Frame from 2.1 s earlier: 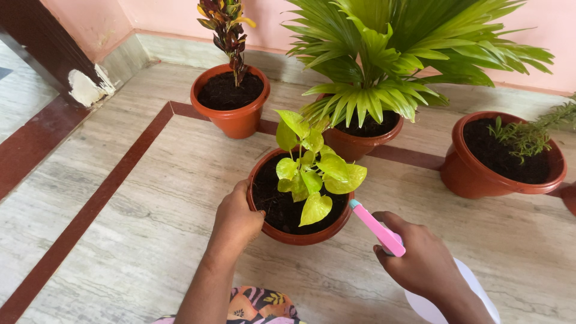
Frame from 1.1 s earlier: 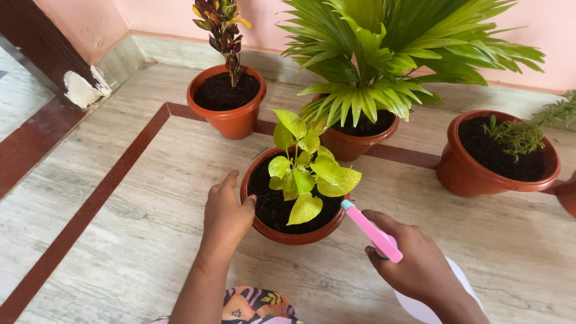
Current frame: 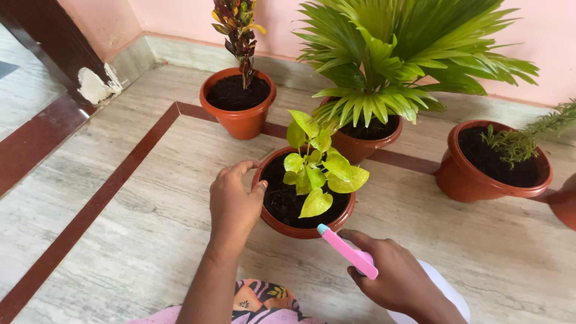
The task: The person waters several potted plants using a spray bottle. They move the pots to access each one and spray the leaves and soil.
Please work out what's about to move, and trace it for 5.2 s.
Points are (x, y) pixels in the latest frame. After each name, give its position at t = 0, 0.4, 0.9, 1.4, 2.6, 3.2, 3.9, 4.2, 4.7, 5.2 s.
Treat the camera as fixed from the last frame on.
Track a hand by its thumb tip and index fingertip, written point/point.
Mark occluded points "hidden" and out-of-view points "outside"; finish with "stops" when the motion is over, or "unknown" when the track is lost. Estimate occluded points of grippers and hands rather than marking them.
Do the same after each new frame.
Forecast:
white spray bottle with pink trigger head: (389, 274) (384, 274) (377, 274) (360, 282) (322, 281) (349, 285) (362, 280) (368, 275) (376, 271) (376, 279)
left hand: (264, 184)/(255, 165) (264, 194)/(253, 173) (266, 206)/(255, 186) (250, 215)/(245, 196) (245, 198)/(248, 180) (279, 197)/(278, 184) (299, 200)/(299, 184) (299, 198)/(299, 185) (308, 205)/(298, 187) (279, 195)/(284, 192)
right hand: (348, 271)/(339, 234) (349, 271)/(334, 233) (343, 279)/(336, 244) (327, 282)/(322, 236) (296, 277)/(303, 238) (317, 266)/(334, 227) (327, 259)/(346, 220) (335, 255)/(354, 221) (343, 254)/(359, 229) (344, 259)/(360, 228)

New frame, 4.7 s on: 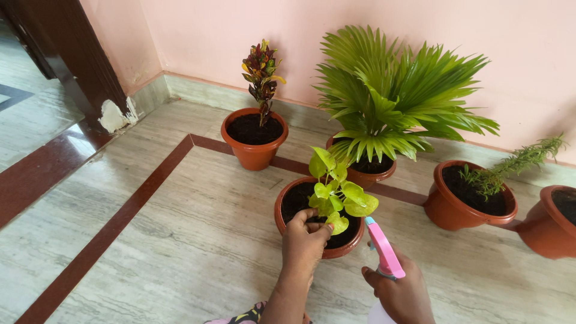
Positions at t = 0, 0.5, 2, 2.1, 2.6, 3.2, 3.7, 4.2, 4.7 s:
terracotta-colored pot with lime-green pothos: (320, 216) (320, 216) (319, 216) (317, 217) (315, 216) (315, 216) (314, 217) (314, 217) (307, 214)
white spray bottle with pink trigger head: (389, 281) (389, 287) (393, 287) (393, 287) (397, 285) stops
left hand: (332, 225)/(320, 210) (307, 216)/(308, 215) (292, 235)/(268, 211) (289, 234)/(267, 210) (285, 227)/(270, 212) (292, 228)/(276, 221) (304, 239)/(275, 236) (300, 239)/(269, 230) (283, 230)/(262, 223)
right hand: (361, 267)/(372, 246) (363, 270)/(373, 245) (367, 271)/(377, 245) (368, 271)/(376, 246) (366, 270)/(372, 241) (375, 273)/(386, 280) (370, 278)/(370, 258) (374, 275)/(375, 264) (374, 276)/(371, 250)

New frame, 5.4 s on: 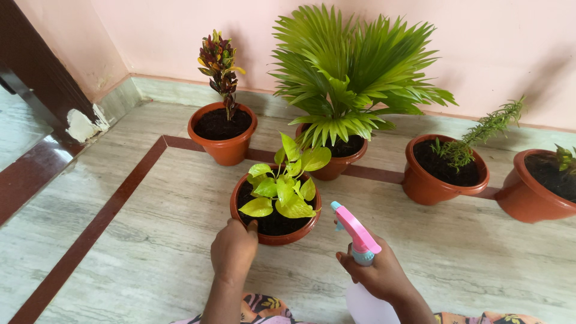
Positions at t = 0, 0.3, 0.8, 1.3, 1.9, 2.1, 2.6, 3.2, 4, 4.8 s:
white spray bottle with pink trigger head: (364, 264) (362, 265) (361, 264) (362, 264) (361, 265) (361, 265) (360, 266) (356, 252) (349, 245) (351, 250)
left hand: (254, 223)/(241, 233) (264, 229)/(243, 233) (255, 225)/(223, 214) (253, 224)/(232, 219) (267, 230)/(227, 221) (264, 230)/(227, 219) (255, 228)/(224, 212) (255, 224)/(229, 213) (247, 224)/(232, 214) (248, 225)/(233, 217)
right hand: (338, 255)/(344, 249) (336, 256)/(339, 231) (336, 257)/(338, 239) (337, 257)/(339, 233) (336, 257)/(339, 230) (335, 257)/(338, 231) (335, 259)/(336, 229) (329, 243)/(332, 208) (318, 236)/(319, 207) (322, 240)/(330, 213)

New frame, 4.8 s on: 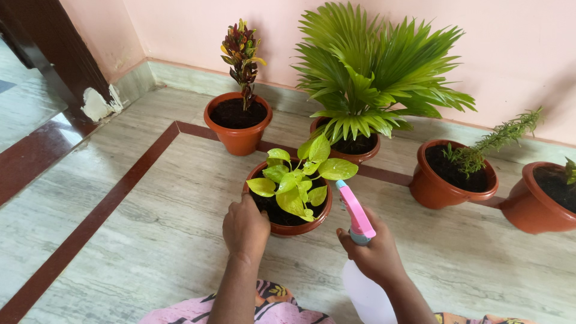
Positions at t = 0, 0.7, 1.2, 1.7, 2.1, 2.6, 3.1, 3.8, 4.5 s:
terracotta-colored pot with lime-green pothos: (287, 196) (288, 196) (287, 195) (287, 196) (286, 196) (289, 196) (277, 197) (207, 181) (174, 165)
white spray bottle with pink trigger head: (363, 246) (358, 248) (366, 245) (374, 235) stops
left hand: (263, 213)/(249, 204) (264, 213)/(250, 204) (263, 212)/(249, 209) (263, 210)/(252, 215) (262, 211)/(251, 215) (256, 207)/(250, 213) (240, 210)/(237, 203) (171, 196)/(174, 194) (137, 183)/(141, 178)
right hand: (339, 232)/(346, 207) (335, 234)/(342, 203) (346, 225)/(359, 198) (360, 215)/(379, 206) (364, 245)/(391, 244) (326, 221)/(338, 201) (309, 221)/(310, 208) (241, 195)/(248, 180) (207, 175)/(211, 164)

